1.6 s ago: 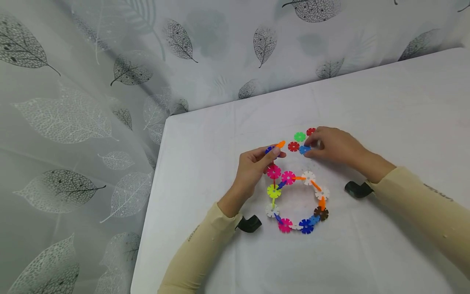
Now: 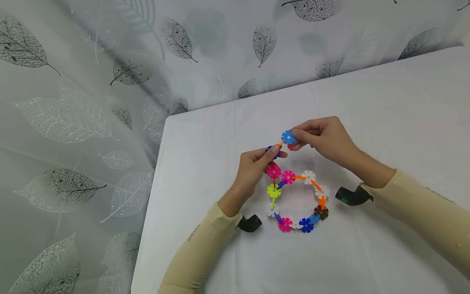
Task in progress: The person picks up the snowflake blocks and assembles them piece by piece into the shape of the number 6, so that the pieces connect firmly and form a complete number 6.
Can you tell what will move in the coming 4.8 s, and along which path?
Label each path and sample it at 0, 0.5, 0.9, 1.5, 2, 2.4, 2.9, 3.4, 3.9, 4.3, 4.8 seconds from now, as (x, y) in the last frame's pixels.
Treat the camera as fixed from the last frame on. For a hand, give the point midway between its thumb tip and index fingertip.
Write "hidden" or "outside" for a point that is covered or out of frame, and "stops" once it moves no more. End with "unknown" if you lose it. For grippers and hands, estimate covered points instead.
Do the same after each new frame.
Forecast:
light blue snowflake block: (289, 137) (287, 138) (286, 140) (282, 142) (280, 142) (279, 141) (278, 142) stops
left hand: (284, 150) (284, 151) (282, 150) (279, 143) (278, 143) (277, 142) (276, 143) (275, 144) (274, 144) (276, 144) (278, 146)
right hand: (293, 133) (291, 137) (290, 137) (302, 111) (315, 99) (301, 126) (297, 146) (295, 145) stops

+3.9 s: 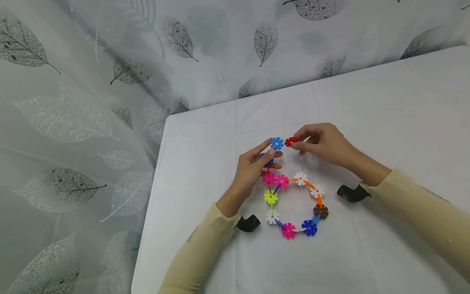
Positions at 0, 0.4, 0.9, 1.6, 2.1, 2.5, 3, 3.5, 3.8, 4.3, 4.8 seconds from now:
green snowflake block: (300, 135) (300, 135) (300, 135) (300, 135) (300, 135) (300, 135) (301, 135) (302, 137) (301, 142) (298, 144) (298, 145)
right hand: (295, 145) (294, 144) (293, 146) (297, 139) (306, 118) (306, 119) (305, 134) (305, 137) (304, 140) (300, 141) (299, 141)

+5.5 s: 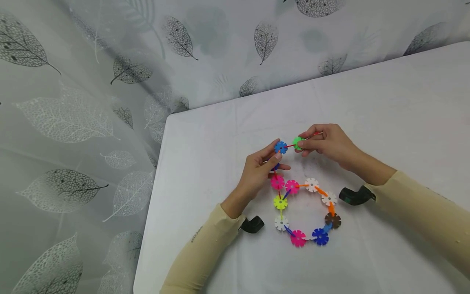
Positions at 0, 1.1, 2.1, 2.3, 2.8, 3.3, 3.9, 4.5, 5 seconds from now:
red snowflake block: (313, 131) (313, 131) (313, 130) (314, 129) (311, 138) (307, 146) (306, 143) (307, 140) (309, 138)
right hand: (302, 140) (309, 112) (317, 125) (316, 129) (313, 141) (308, 146) (310, 143) (311, 142) (312, 139)

